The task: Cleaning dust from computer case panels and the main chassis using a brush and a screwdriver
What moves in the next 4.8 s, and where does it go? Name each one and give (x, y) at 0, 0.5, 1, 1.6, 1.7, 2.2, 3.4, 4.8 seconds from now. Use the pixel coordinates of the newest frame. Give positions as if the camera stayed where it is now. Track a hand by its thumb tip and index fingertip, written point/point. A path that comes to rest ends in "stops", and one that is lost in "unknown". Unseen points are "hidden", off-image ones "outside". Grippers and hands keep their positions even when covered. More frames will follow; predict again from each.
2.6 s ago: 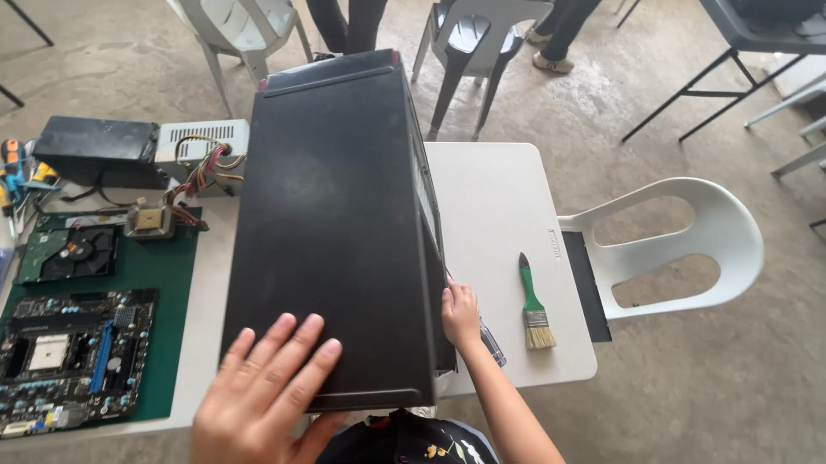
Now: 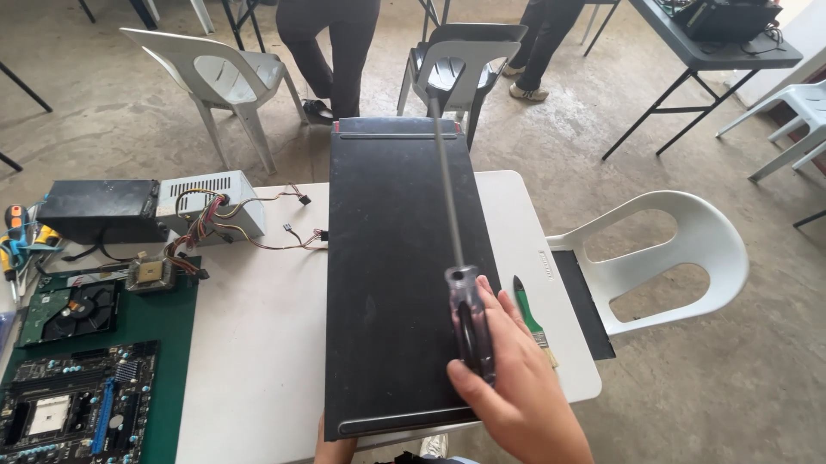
black computer case: (407, 277) (450, 273) (444, 297) (390, 290) (384, 291) (376, 285) stops
long screwdriver with dark handle: (458, 258) (553, 250) (597, 278) (606, 338) (607, 346) (612, 380) (498, 456) (513, 451)
right hand: (451, 362)/(468, 291) (559, 347)/(553, 302) (607, 370)/(586, 345) (511, 320)/(500, 302) (501, 317)/(495, 297) (567, 394)/(576, 386) outside outside

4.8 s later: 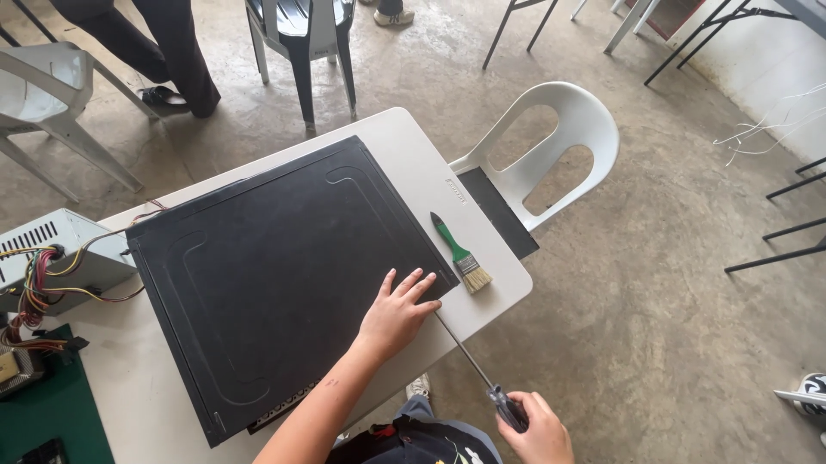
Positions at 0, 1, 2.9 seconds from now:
right hand: (501, 419)/(506, 404) (505, 425)/(513, 386) (517, 429)/(518, 422)

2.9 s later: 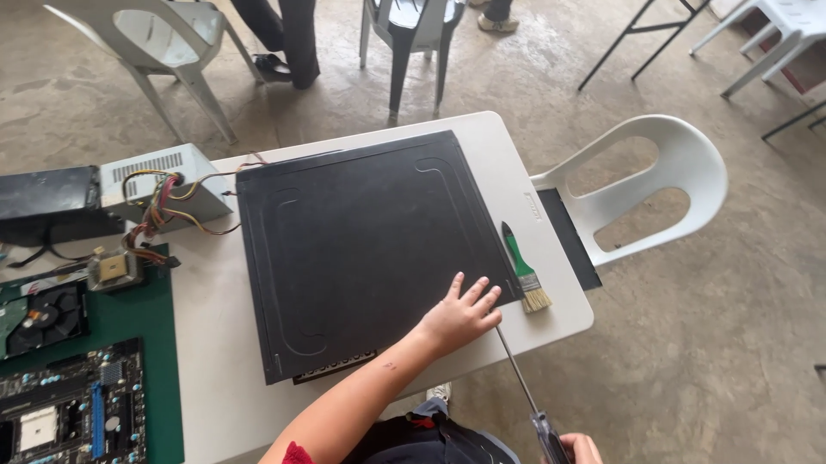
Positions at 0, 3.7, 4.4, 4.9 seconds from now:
long screwdriver with dark handle: (530, 402) (491, 398) (407, 434) (360, 455)
left hand: (480, 314)/(493, 312) (350, 393)/(357, 393) (349, 371)/(356, 363) (325, 379)/(335, 368)
right hand: (551, 457)/(553, 450) (468, 410)/(486, 385) outside/(434, 460) outside

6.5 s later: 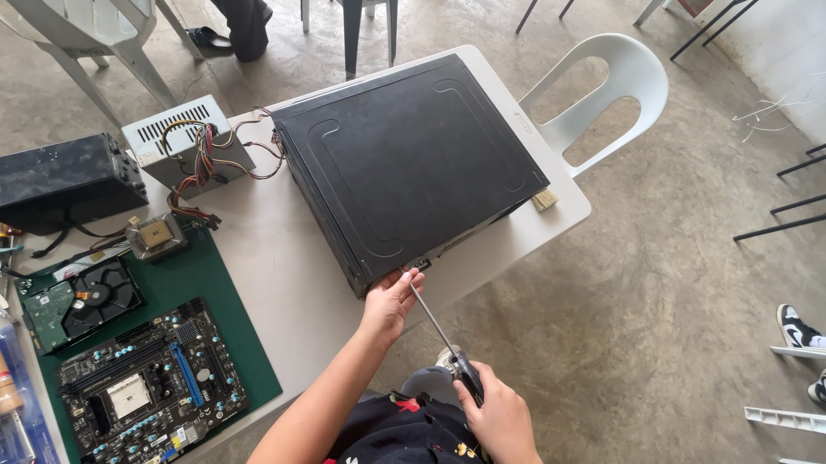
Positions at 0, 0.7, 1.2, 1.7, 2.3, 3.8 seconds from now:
right hand: (458, 385)/(468, 370) (466, 402)/(474, 369) (470, 399)/(476, 368) (453, 405)/(466, 369) (458, 400)/(472, 366) (465, 399)/(468, 373)

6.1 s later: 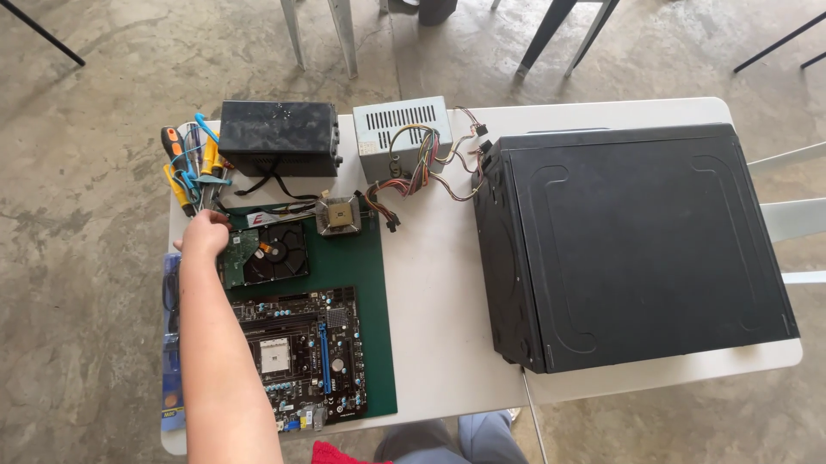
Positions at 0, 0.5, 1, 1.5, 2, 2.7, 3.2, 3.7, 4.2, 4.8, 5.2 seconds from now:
black computer case: (630, 245) (630, 245) (630, 245) (630, 245) (630, 245) (630, 245) (630, 245) (622, 284) (617, 292) (616, 285) (626, 284)
long screwdriver with dark handle: hidden hidden (644, 449) (749, 361) (714, 272) (700, 232) hidden hidden hidden hidden hidden
green-handled paintbrush: (766, 315) (766, 315) (766, 315) (766, 315) (766, 315) (728, 275) outside (625, 174) (764, 153) (783, 217) (691, 336)
left hand: (215, 231)/(227, 220) (192, 238)/(205, 228) (563, 383)/(579, 336) (613, 369)/(638, 324) (637, 399)/(623, 359) (527, 338)/(495, 318) (537, 339)/(504, 317) (528, 336)/(499, 316) (522, 340)/(498, 319) (514, 337)/(498, 313) (509, 335)/(498, 309)

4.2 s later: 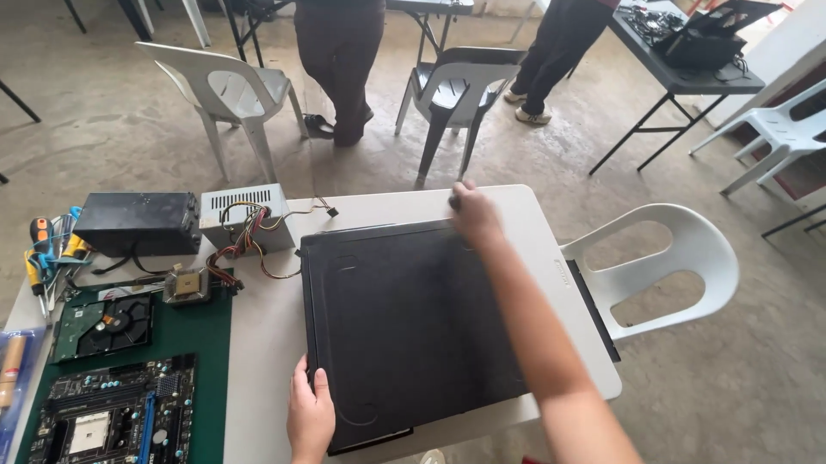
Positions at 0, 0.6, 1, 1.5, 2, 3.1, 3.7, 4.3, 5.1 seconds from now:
green-handled paintbrush: (456, 202) (455, 239) (345, 314) (506, 266) (541, 344) (632, 434) (605, 445) (519, 441) (582, 420)
left hand: (317, 373)/(306, 359) (314, 373)/(308, 355) (312, 372)/(307, 350) (333, 377)/(316, 346) (329, 388)/(303, 357) (329, 388)/(303, 362) (327, 390)/(301, 366) (330, 399)/(313, 373) (364, 419)/(350, 379)
right hand: (453, 210)/(456, 201) (453, 239)/(459, 229) (355, 335)/(347, 330) (518, 263)/(503, 254) (529, 346)/(533, 348) (612, 456)/(612, 455) (585, 463)/outside outside (570, 446)/(573, 451)

